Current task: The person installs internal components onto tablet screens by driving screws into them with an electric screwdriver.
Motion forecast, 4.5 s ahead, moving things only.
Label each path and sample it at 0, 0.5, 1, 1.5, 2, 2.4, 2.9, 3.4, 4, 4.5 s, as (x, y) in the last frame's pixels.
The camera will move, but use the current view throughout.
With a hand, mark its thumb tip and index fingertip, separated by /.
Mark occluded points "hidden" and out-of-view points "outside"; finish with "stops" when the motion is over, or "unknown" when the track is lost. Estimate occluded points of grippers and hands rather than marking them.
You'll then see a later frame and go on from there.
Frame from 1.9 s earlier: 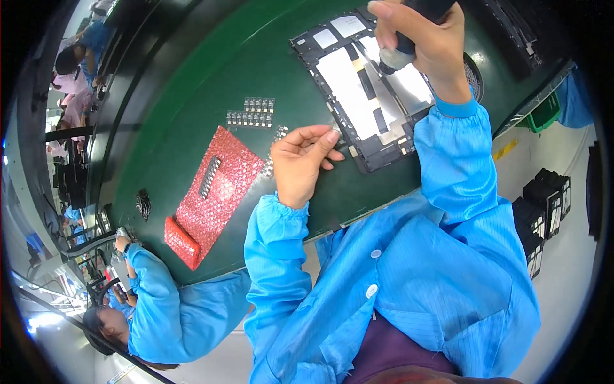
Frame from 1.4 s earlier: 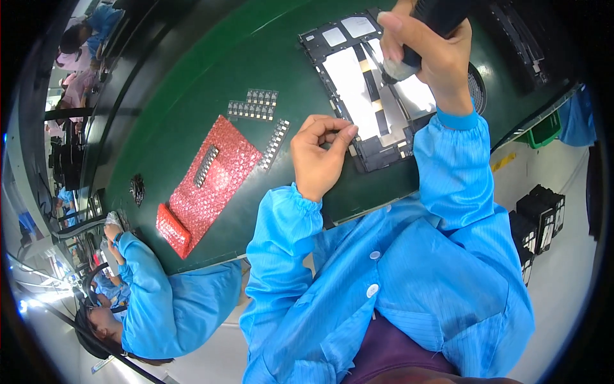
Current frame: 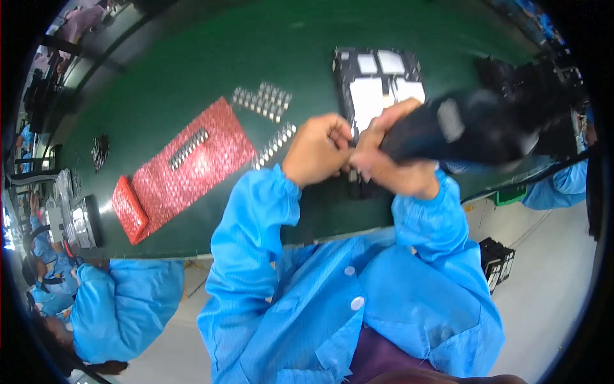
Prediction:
black electric screwdriver: (456, 130) (390, 176) (514, 103) (503, 103) (497, 95) (499, 96) (496, 88) (459, 71) (459, 83) (452, 81)
left hand: (355, 153)/(348, 141) (345, 166)/(343, 147) (342, 163)/(334, 152) (341, 160)/(332, 151) (349, 161)/(336, 149) (367, 206)/(366, 197) (385, 181)/(399, 173) (385, 184)/(402, 172) (391, 187)/(404, 173) (391, 187)/(402, 174)
right hand: (352, 159)/(374, 121) (340, 186)/(351, 149) (467, 106)/(480, 80) (482, 94)/(494, 89) (468, 84)/(478, 77) (469, 85)/(480, 78) (429, 92)/(447, 65) (378, 94)/(397, 62) (378, 107)/(397, 71) (374, 106)/(395, 68)

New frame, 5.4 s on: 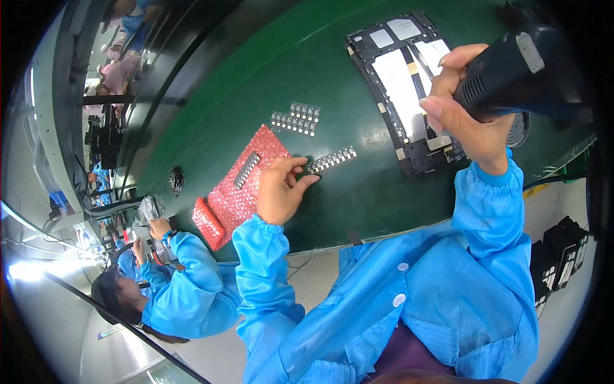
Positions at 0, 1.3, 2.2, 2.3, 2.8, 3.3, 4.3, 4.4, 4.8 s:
black electric screwdriver: (513, 75) (556, 64) (527, 45) (526, 46) (527, 49) hidden (430, 35) (417, 31) (393, 37)
tablet screen assembly: (408, 91) (408, 91) (426, 133) stops
single-row strip of small circuit boards: (331, 160) (349, 152) stops
left hand: (311, 178)/(304, 161) (325, 115)/(319, 115) (386, 61)/(380, 62) (382, 63)/(376, 63) (337, 102)/(332, 96) (360, 117)/(359, 114) (389, 109)/(382, 107) (389, 109)/(383, 107) (383, 107)/(383, 108)
right hand: (425, 103)/(440, 60) (522, 52)/(526, 35) (494, 43)/(504, 32) (492, 42)/(502, 32) (494, 43)/(503, 32) (533, 58)/(540, 33) (362, 87)/(363, 43) (355, 84)/(355, 44) (344, 81)/(351, 47)

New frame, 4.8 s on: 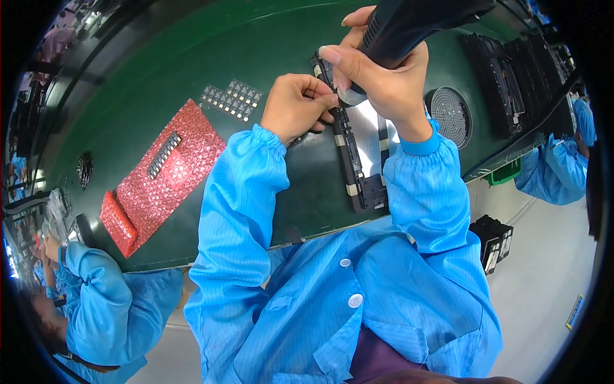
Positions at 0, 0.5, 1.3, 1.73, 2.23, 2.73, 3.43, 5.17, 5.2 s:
black electric screwdriver: (403, 29) (403, 33) (514, 86) (507, 74) (517, 81) (411, 14) (393, 7) (471, 61) (469, 60)
tablet screen assembly: (367, 134) (367, 134) (367, 134) (367, 134) (367, 134) (367, 134) (367, 134) outside outside
left hand: (337, 97)/(335, 99) (336, 97)/(334, 99) (333, 103)/(324, 102) (328, 102)/(321, 103) (320, 93)/(317, 95) (329, 94)/(325, 93) unknown
right hand: (333, 54)/(352, 24) (319, 70)/(334, 40) (482, 67)/(492, 62) (469, 61)/(478, 55) (483, 62)/(496, 56) (336, 37)/(354, 5) (322, 38)/(338, 13) (417, 62)/(432, 46) (414, 62)/(429, 46)

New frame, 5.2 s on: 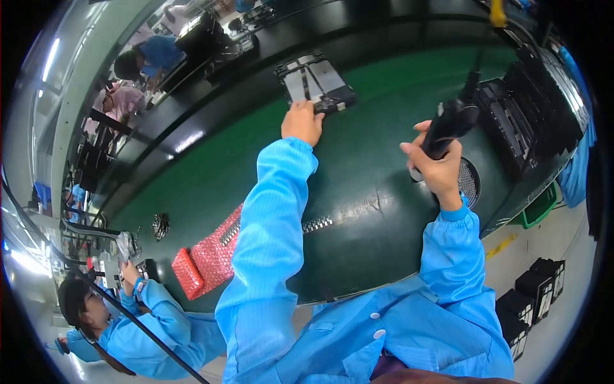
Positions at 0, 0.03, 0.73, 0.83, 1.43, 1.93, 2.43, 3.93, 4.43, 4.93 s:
black electric screwdriver: (446, 130) (445, 130) (440, 121) (439, 118) (451, 84) (451, 84) (451, 84) (451, 84) (452, 79) (503, 96)
tablet screen assembly: (315, 84) (313, 81) (289, 82) stops
tablet screen assembly: (506, 120) (506, 120) (506, 120) (506, 120) (506, 120) (503, 122) (514, 116) (377, 142) (391, 183) (426, 181)
left hand: (328, 121)/(320, 113) (321, 116)/(312, 109) (396, 348)/(437, 335) (385, 349)/(426, 338) (390, 363)/(391, 354) (347, 341)/(349, 334) (431, 299)/(438, 291) (374, 169)/(367, 147) (335, 197)/(372, 194) (405, 180)/(387, 159)
right hand: (409, 145)/(420, 126) (408, 146)/(418, 126) (413, 132)/(425, 107) (410, 127)/(422, 106) (474, 194)/(506, 176) (517, 179)/(523, 149) (535, 152)/(537, 136) (453, 224)/(480, 152) (437, 90)/(445, 86) (478, 104)/(479, 90)

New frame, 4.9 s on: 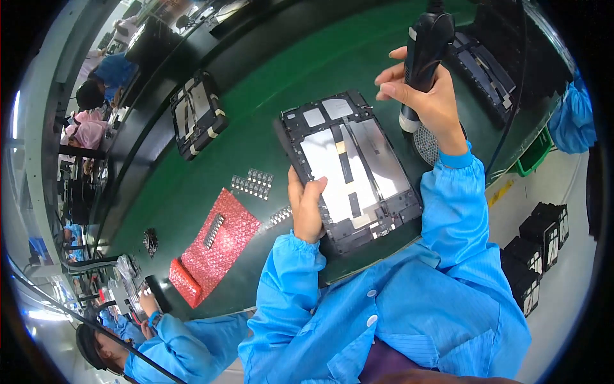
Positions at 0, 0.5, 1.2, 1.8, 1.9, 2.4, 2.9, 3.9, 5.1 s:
black electric screwdriver: (424, 62) (417, 78) (425, 70) (430, 62) (429, 65) (424, 69) (447, 70) (473, 69) (466, 78)
tablet screen assembly: (352, 171) (360, 161) stops
double-row panel of small circuit boards: (252, 184) (252, 184) (262, 181) (271, 169) (270, 168) (263, 171) stops
left hand: (320, 180)/(309, 157) (269, 209)/(262, 201) (256, 191)/(252, 169) (267, 177)/(254, 159) (267, 174)/(255, 158) (253, 171)/(245, 169) (355, 223)/(352, 224) (375, 237)/(375, 230) (311, 212)/(305, 207)
right hand: (385, 84)/(392, 60) (442, 109)/(436, 69) (394, 88)/(397, 65) (394, 89)/(398, 68) (393, 88)/(397, 68) (384, 93)/(391, 69) (410, 74)/(419, 44) (436, 66)/(449, 49) (433, 62)/(447, 45)

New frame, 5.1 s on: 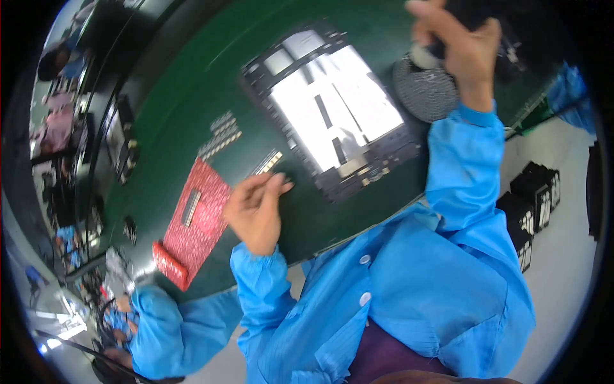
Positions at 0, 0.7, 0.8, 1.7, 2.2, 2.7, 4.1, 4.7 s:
black electric screwdriver: (456, 24) (468, 29) (466, 25) (309, 68) (294, 72) (339, 129) (469, 15) (479, 16)
single-row strip of small circuit boards: (269, 163) (269, 163) (269, 163) (269, 163) (269, 163) (269, 163) (263, 183) (259, 177)
left hand: (276, 180)/(270, 174) (308, 162)/(302, 159) (308, 162)/(302, 160) (338, 179)/(324, 158) (340, 179)/(325, 157) (345, 182)/(327, 158) (250, 198)/(238, 200) (249, 197)/(237, 198)
right hand: (413, 5)/outside (447, 9)/outside (431, 5)/outside (254, 153)/(238, 95) (252, 152)/(238, 93) (266, 179)/(245, 154) (421, 6)/outside (424, 7)/outside

